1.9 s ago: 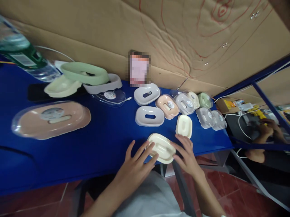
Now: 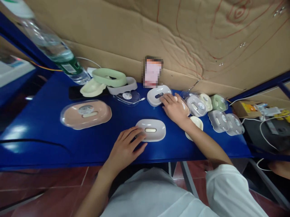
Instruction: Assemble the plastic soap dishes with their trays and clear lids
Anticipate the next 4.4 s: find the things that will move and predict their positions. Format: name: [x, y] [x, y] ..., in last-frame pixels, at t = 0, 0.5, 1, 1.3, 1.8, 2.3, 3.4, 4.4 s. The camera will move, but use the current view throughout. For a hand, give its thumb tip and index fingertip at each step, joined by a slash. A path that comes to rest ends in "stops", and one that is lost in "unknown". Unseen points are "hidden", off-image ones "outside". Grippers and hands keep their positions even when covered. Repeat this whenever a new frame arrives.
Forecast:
cream soap dish base: [150, 131] [142, 138] hidden hidden hidden hidden hidden hidden
gray slotted tray: [150, 130] [141, 137] [138, 134] [142, 132] [143, 133] [147, 126] [151, 118] [151, 117]
clear lid with sticker: [127, 96] [128, 98] [139, 131] [142, 131] [143, 133] [147, 125] [152, 116] [152, 117]
green slotted tray: [109, 77] [109, 77] [109, 77] [109, 77] [109, 77] [109, 77] [116, 83] [127, 99]
left hand: [144, 142]/[146, 137] [133, 149]/[135, 146] [133, 145]/[125, 124] [137, 144]/[136, 127] [136, 144]/[135, 131] [141, 136]/[141, 123] [127, 93]/[128, 92] [131, 102]/[137, 96]
right hand: [164, 106]/[159, 98] [129, 108]/[131, 97] [153, 140]/[147, 127] [152, 147]/[146, 131] [151, 148]/[147, 133] [154, 137]/[150, 121] [157, 136]/[151, 127] [157, 136]/[151, 129]

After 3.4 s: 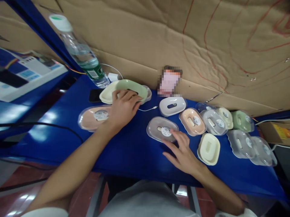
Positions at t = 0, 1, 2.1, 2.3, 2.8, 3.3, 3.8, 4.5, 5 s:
gray slotted tray: [162, 130] [163, 130] [168, 128] stops
clear lid with sticker: [163, 130] [163, 130] [169, 128] stops
green slotted tray: [132, 90] [140, 107] [146, 112] stops
gray slotted tray: [147, 95] [147, 95] [138, 94] [139, 96] [160, 138] [170, 129] [172, 126] [165, 153] [156, 154]
cream soap dish base: [108, 94] [108, 94] [108, 94] [108, 94] [108, 94] [116, 91] [121, 88] [149, 158] [155, 154]
left hand: [140, 102]/[142, 100] [143, 112]/[150, 105] [133, 106]/[139, 100] [135, 105]/[137, 103] [144, 149]/[155, 149] [126, 94]/[114, 92] [124, 94]/[117, 94] [144, 167]/[149, 160] [143, 167]/[148, 161]
right hand: [166, 151]/[161, 140] [166, 151]/[161, 143] [175, 148]/[172, 144] [176, 149]/[172, 145] [165, 155]/[162, 149] [169, 145]/[166, 137] [174, 138]/[170, 132] [169, 170]/[162, 162] [164, 171]/[154, 163]

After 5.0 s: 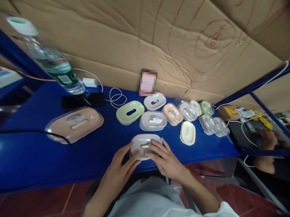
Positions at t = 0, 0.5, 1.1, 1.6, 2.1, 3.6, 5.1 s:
gray slotted tray: [153, 121] [153, 121] [153, 121] [153, 121] [153, 121] [153, 121] [139, 131]
clear lid with sticker: [154, 120] [154, 120] [154, 120] [154, 120] [154, 120] [154, 120] [140, 130]
gray slotted tray: [146, 146] [145, 147] [146, 146] [146, 147] [146, 148] [159, 155] [206, 141]
clear lid with sticker: [179, 102] [179, 102] [175, 100] [176, 100] [180, 99] [160, 154] [207, 141]
cream soap dish base: [188, 133] [188, 133] [188, 133] [188, 133] [188, 133] [188, 133] [183, 139]
left hand: [136, 161]/[140, 153] [137, 161]/[140, 155] [138, 160]/[140, 155] [138, 160]/[140, 154] [138, 161]/[137, 144] [138, 164]/[140, 145] [135, 149]/[140, 136]
right hand: [156, 159]/[145, 155] [175, 131]/[168, 124] [173, 103]/[173, 98] [175, 110]/[172, 96] [177, 104]/[175, 93] [160, 168]/[157, 147] [182, 150]/[178, 143]

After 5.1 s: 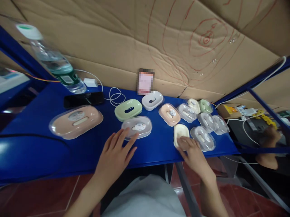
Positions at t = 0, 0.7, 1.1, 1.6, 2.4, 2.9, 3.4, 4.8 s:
gray slotted tray: [137, 128] [120, 131] stops
clear lid with sticker: [138, 127] [121, 129] stops
cream soap dish base: [181, 136] [144, 146] [137, 155] [142, 147] [144, 151] [144, 151] [146, 146] hidden
gray slotted tray: [152, 100] [152, 100] [147, 143] [140, 145] [142, 152] [142, 150] [146, 145] [172, 138]
clear lid with sticker: hidden hidden [154, 101] [154, 101] [146, 112] [150, 123] [147, 129] [173, 137]
left hand: [133, 145]/[137, 132] [140, 158]/[145, 148] [133, 161]/[132, 145] [138, 161]/[137, 146] [138, 164]/[138, 151] [134, 163]/[132, 146] [140, 159]/[133, 139] [121, 151]/[117, 140]
right hand: [180, 147]/[176, 140] [157, 108]/[151, 104] [155, 152]/[146, 149] [147, 155]/[139, 155] [151, 123]/[144, 113] [148, 135]/[145, 120] [146, 141]/[144, 127] [169, 148]/[168, 134]

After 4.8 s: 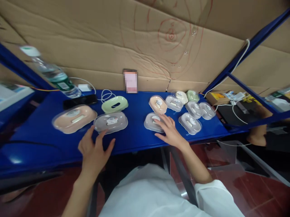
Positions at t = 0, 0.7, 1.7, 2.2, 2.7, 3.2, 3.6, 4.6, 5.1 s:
gray slotted tray: [111, 123] [111, 123] [127, 116] [127, 112] stops
clear lid with sticker: [111, 121] [111, 121] [128, 115] [127, 110] stops
green slotted tray: [115, 104] [117, 103] [110, 107] [126, 132] [130, 129] [129, 129] [130, 130] [127, 129] [119, 130]
gray slotted tray: [155, 122] [146, 109] [150, 111] stops
clear lid with sticker: [155, 121] [145, 107] [150, 110] stops
cream soap dish base: [182, 97] [182, 97] [182, 97] [180, 97] [182, 97] [178, 97] [180, 98] [184, 88] [140, 135]
clear lid with sticker: [182, 96] [182, 96] [182, 96] [180, 95] [180, 95] [169, 94] [161, 99] stops
left hand: [112, 139]/[107, 129] [110, 103]/[111, 97] [110, 123]/[110, 113] [119, 146]/[126, 137] [123, 141]/[129, 134] [123, 142]/[128, 133] [124, 143]/[129, 134] [118, 143]/[123, 135] [110, 147]/[114, 137]
right hand: [156, 134]/[154, 121] [140, 113]/[139, 106] [130, 123]/[127, 115] [178, 96]/[175, 91] [180, 99]/[179, 93] [170, 96]/[169, 93] [174, 96]/[174, 92] [181, 86]/[180, 86] [138, 146]/[132, 145]

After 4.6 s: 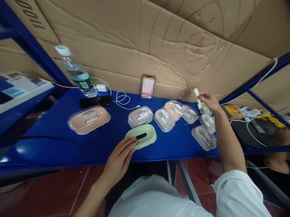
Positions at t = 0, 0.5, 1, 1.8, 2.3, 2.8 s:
green slotted tray: [141, 136] [135, 139] [150, 142] [150, 142] [148, 141] [146, 141]
cream soap dish base: [198, 98] [152, 148] [151, 149] [151, 145] [149, 144] hidden
clear lid with sticker: [177, 108] [177, 108] [177, 108] [178, 108] [160, 132] [148, 140]
left hand: [132, 152]/[139, 144] [125, 157]/[133, 147] [143, 156]/[152, 147] [143, 154]/[147, 144] [141, 153]/[139, 132] [142, 152]/[137, 130]
right hand: [198, 97]/[196, 96] [151, 157]/[145, 155] [161, 153]/[158, 140] [176, 111]/[178, 103] [162, 141]/[161, 128] [148, 152]/[144, 141]

